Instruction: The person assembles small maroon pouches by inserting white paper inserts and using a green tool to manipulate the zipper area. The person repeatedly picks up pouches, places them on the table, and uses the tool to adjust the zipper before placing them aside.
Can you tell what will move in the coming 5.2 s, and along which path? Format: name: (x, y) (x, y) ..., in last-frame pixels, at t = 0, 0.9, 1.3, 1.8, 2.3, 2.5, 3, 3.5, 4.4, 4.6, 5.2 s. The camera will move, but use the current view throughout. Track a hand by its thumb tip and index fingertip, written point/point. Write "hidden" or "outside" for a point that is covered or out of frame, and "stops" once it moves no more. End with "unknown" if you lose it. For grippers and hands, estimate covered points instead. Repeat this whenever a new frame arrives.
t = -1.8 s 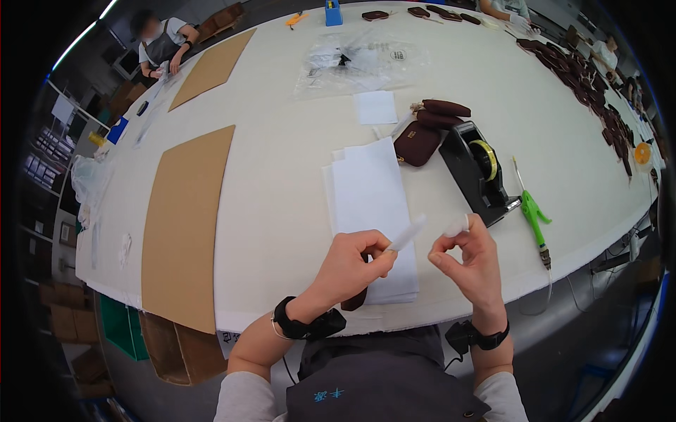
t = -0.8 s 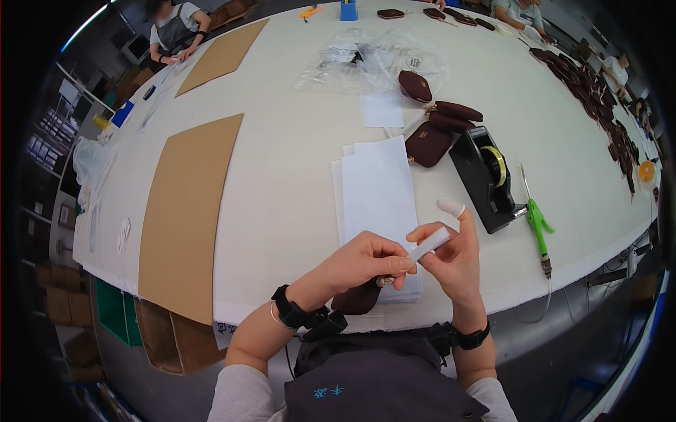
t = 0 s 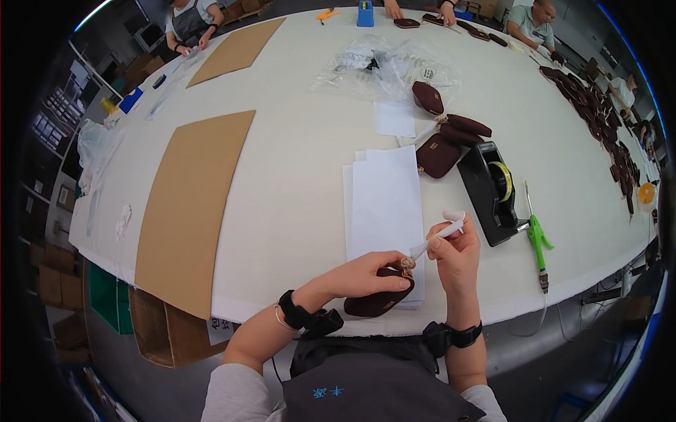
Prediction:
maroon zip pouch: (377, 296) (342, 275) (250, 36) stops
maroon zip pouch: (469, 126) (469, 126) (469, 126) (469, 126) (473, 126) (472, 123) (439, 186) (431, 235) (483, 339) (480, 347) (470, 348)
green air blow gun: (538, 238) (538, 238) (538, 238) (538, 238) (538, 238) (538, 238) (538, 238) (538, 238) (557, 325) outside (474, 405)
left hand: (409, 280)/(414, 271) (356, 231)/(365, 240) (261, 73)/(270, 81) (435, 145)/(430, 120) (444, 136)/(440, 131) (448, 123)/(445, 130) (388, 215)/(398, 207) (417, 252)/(422, 239) (467, 354)/(462, 351) (463, 360)/(461, 353) (448, 354)/(449, 347)
right hand: (431, 240)/(444, 214) (421, 227)/(427, 207) (420, 236)/(422, 219) (422, 240)/(423, 235) (423, 240)/(424, 234) (420, 240)/(421, 234) (440, 214)/(440, 200) (435, 256)/(450, 227) (544, 329)/(552, 328) outside (465, 418)/(474, 410)

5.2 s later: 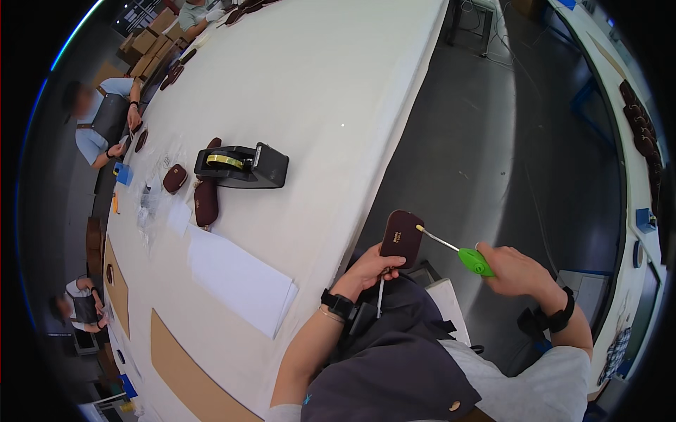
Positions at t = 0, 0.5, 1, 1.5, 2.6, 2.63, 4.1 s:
maroon zip pouch: (401, 238) (401, 240) (401, 241) (402, 240) (405, 243) (404, 244) (183, 316)
green air blow gun: (475, 262) (477, 250) (469, 256) (477, 268) (488, 264) (486, 268) (413, 211)
left hand: (405, 260)/(403, 252) (404, 262)/(402, 254) (402, 266)/(402, 256) (397, 269)/(401, 253) (385, 230)/(416, 239) (385, 230)/(415, 239) (177, 322)/(188, 301)
right hand: (489, 276)/(487, 261) (487, 267)/(487, 252) (480, 273)/(478, 256) (483, 280)/(484, 265) (493, 288)/(494, 269) (492, 289)/(492, 270) (426, 231)/(416, 215)

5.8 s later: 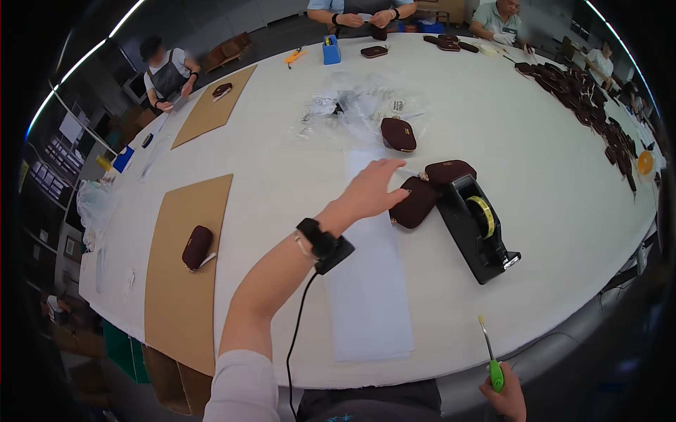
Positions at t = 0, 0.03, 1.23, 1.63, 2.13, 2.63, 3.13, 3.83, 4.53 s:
maroon zip pouch: (450, 172) (450, 172) (473, 322) (487, 379) (484, 371) (481, 374) (480, 414) (486, 378) (362, 315)
green air blow gun: (496, 375) (496, 376) (489, 415) outside outside outside (498, 411) outside (544, 222)
left hand: (401, 195)/(399, 164) (421, 193)/(420, 163) (457, 324)/(457, 309) (478, 378)/(484, 363) (472, 371)/(480, 353) (472, 371)/(478, 358) (482, 415)/(471, 412) (487, 362)/(489, 383) (354, 321)/(357, 295)
right hand: (484, 387)/(491, 373) (484, 388)/(491, 375) outside/(496, 410) outside outside outside (490, 419)/(508, 404) outside (534, 238)/(548, 220)

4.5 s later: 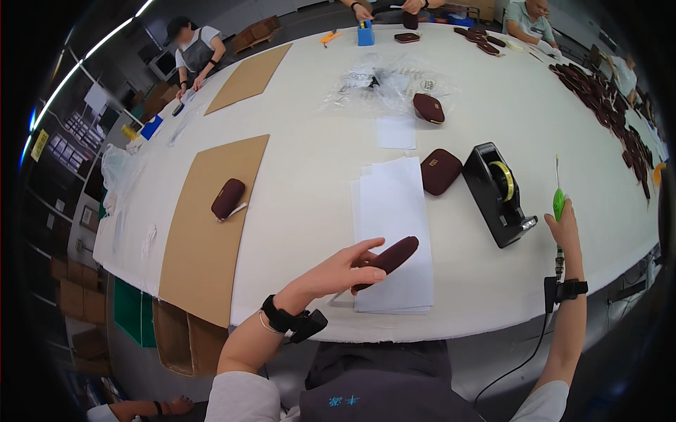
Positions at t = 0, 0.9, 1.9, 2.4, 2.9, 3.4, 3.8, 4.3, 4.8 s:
maroon zip pouch: (389, 261) (394, 246) stops
green air blow gun: (559, 205) (540, 223) stops
white tissue paper sheet: (396, 216) (392, 207) (398, 253) (396, 270) (398, 270) (392, 262) (393, 252) (394, 256) (399, 259)
left hand: (381, 264)/(383, 246) (389, 272)/(380, 224) (371, 272)/(364, 241) (359, 268)/(353, 252) (367, 273)/(373, 271) (351, 287)/(359, 288) (368, 283)/(371, 278) (381, 278)/(374, 272) (384, 272)/(376, 270)
right hand: (549, 218)/(563, 202) (402, 191)/(403, 187) (423, 253)/(411, 239) (427, 281)/(411, 274) (416, 293)/(410, 286) (389, 274)/(387, 272) (388, 274)/(381, 261) (406, 279)/(404, 273) (436, 228)/(429, 216)

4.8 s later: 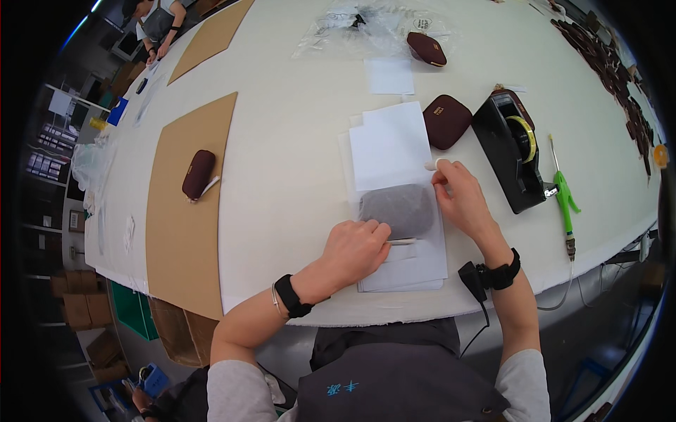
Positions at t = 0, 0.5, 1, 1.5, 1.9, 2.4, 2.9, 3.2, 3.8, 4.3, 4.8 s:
white tissue paper sheet: (401, 224) (399, 232) (395, 230) (395, 224) (388, 220) (396, 217) (399, 216) (401, 213) (401, 214) (399, 215) (388, 214)
left hand: (386, 242)/(377, 241) (385, 242)/(376, 242) (386, 242)/(376, 242) (383, 246)/(375, 239) (357, 221)/(353, 221) (403, 284)/(399, 237) (396, 283)/(394, 236) (393, 281)/(394, 236) (386, 278)/(393, 236) (390, 278)/(396, 237) (393, 275)/(402, 235)
right hand: (445, 189)/(437, 175) (423, 290)/(423, 270) (426, 259)/(420, 251) (421, 221)/(425, 216) (423, 217)/(429, 206) (421, 221)/(425, 200) (518, 190)/(527, 178) (546, 189)/(546, 170) (555, 187)/(566, 182) (547, 211)/(560, 204) (403, 206)/(411, 190)

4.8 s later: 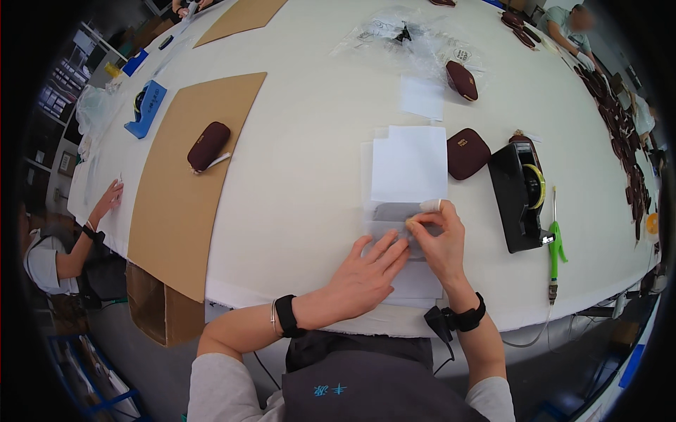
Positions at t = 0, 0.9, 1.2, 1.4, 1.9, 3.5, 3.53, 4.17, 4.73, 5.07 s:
maroon zip pouch: (208, 147) (208, 147) (208, 147) (208, 147) (218, 137) (406, 229) (406, 230) (406, 229) (406, 229) (412, 226)
maroon zip pouch: (405, 228) (406, 230) (277, 189) (170, 189) (141, 189) hidden hidden hidden hidden hidden
white tissue paper sheet: (399, 230) (404, 235) (279, 193) (170, 189) (140, 189) hidden hidden hidden hidden hidden
white tissue paper sheet: (410, 169) (410, 169) (410, 169) (410, 169) (410, 169) (416, 186) (416, 187) (419, 194) (401, 239) (402, 246)
left hand: (388, 288)/(405, 252) (400, 240)/(393, 211) (267, 192)/(269, 187) (171, 204)/(179, 199) (224, 157)/(209, 141) (380, 249)/(372, 208) (379, 248)/(369, 208) (363, 205)/(386, 183) (357, 214)/(375, 213) (389, 238)/(402, 227)
right hand: (411, 225)/(422, 211) (441, 193)/(444, 177) (444, 195)/(447, 179) (439, 194)/(442, 180) (441, 200)/(441, 192) (439, 202)/(448, 178) (441, 203)/(452, 176) (448, 221)/(486, 175) (435, 265)/(430, 260) (428, 265)/(426, 252)

